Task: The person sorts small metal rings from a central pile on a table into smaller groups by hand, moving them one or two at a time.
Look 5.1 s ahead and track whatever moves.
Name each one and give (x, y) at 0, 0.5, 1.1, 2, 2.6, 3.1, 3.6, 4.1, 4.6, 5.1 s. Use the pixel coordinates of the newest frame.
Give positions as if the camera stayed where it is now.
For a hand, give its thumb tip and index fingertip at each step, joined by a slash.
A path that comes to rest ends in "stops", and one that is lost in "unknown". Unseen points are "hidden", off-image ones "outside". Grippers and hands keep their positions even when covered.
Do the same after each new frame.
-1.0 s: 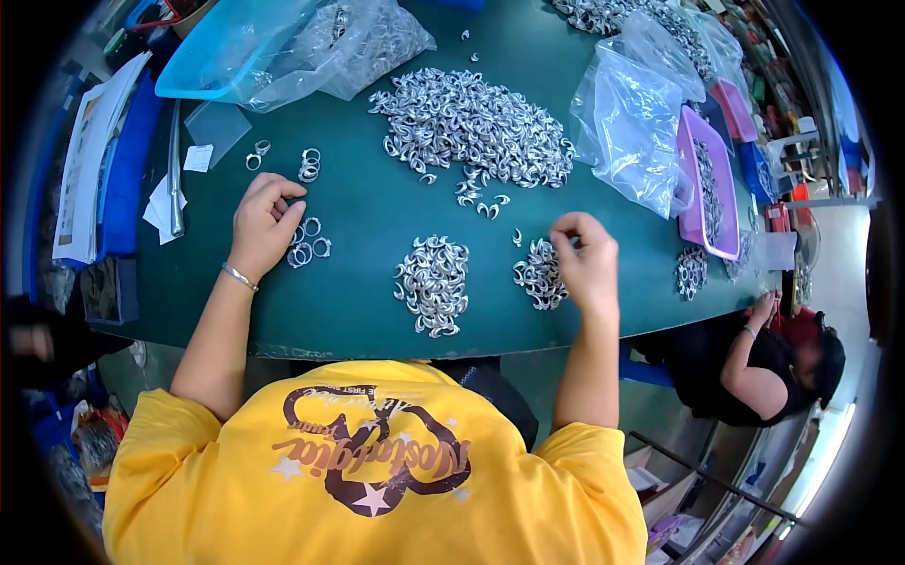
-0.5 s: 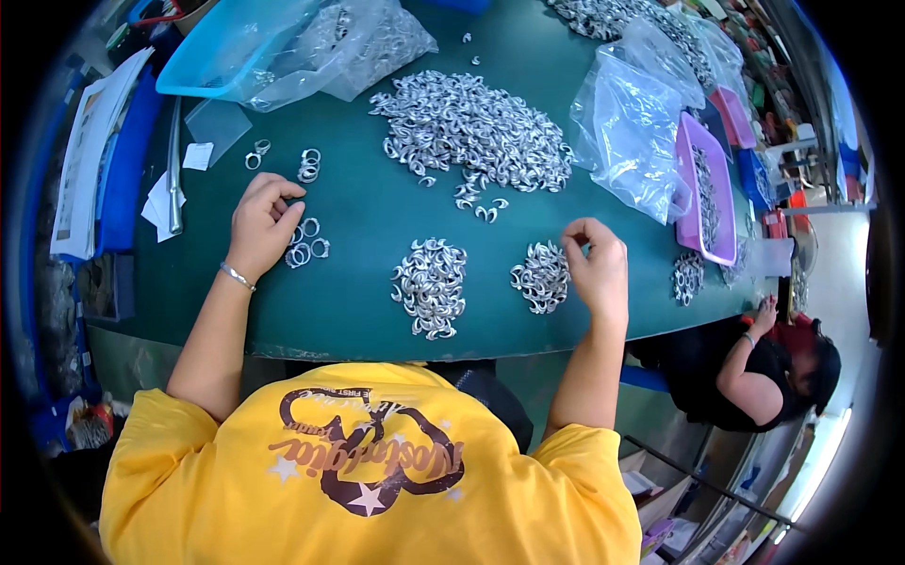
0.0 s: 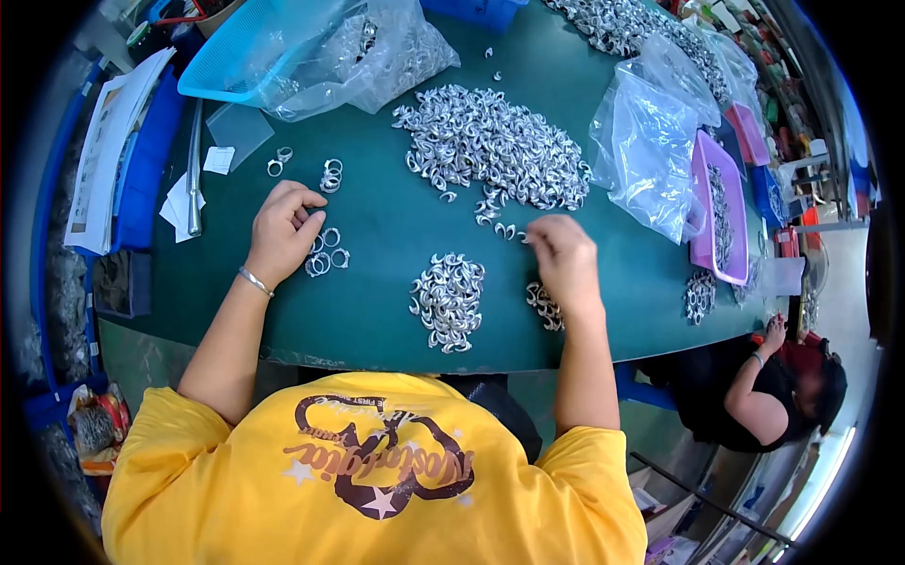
curved silver ring piece: (499, 229) (499, 229) (499, 229) (499, 229) (503, 240) (509, 250) hidden hidden hidden hidden
right hand: (542, 231)/(540, 225) (528, 245)/(528, 240) (522, 257)/(523, 254) (520, 247)/(522, 242) (515, 240)/(510, 236) (510, 253)/(514, 249) (534, 252)/(533, 247) (512, 235)/(489, 211) (521, 242)/(517, 237) (534, 243)/(542, 241)

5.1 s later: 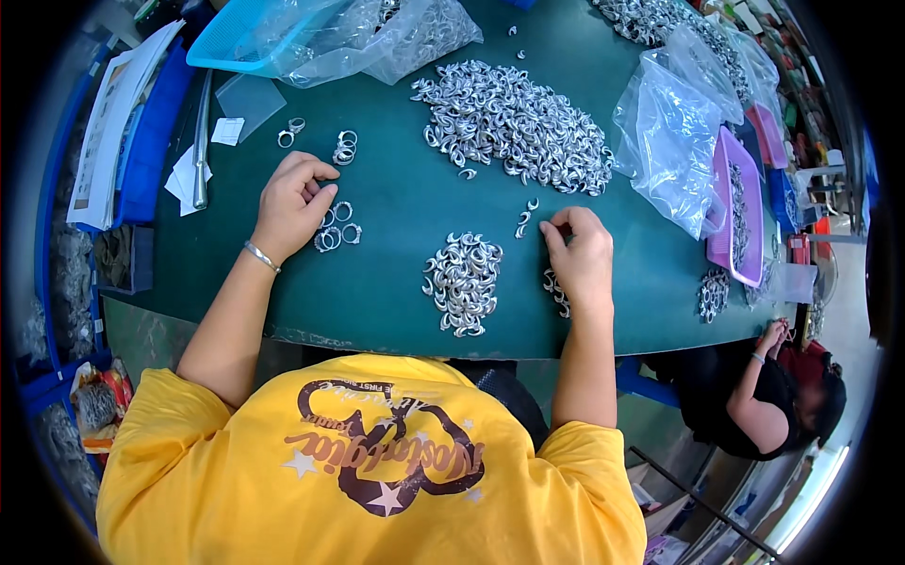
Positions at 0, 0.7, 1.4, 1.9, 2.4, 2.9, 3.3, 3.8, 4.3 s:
curved silver ring piece: (525, 218) (525, 218) (525, 218) (525, 218) (525, 218) (522, 225) (517, 238) hidden hidden
curved silver ring piece: (533, 205) (533, 205) (533, 205) (533, 205) (533, 205) (533, 205) (533, 205) (528, 200) (515, 206)
right hand: (552, 226)/(560, 224) (546, 230)/(553, 226) (552, 229)/(554, 228) (530, 238)/(531, 233) (536, 236)/(539, 230) (530, 225)/(527, 218) (525, 238)/(527, 232) (535, 205)/(536, 202) (522, 210)/(524, 205)

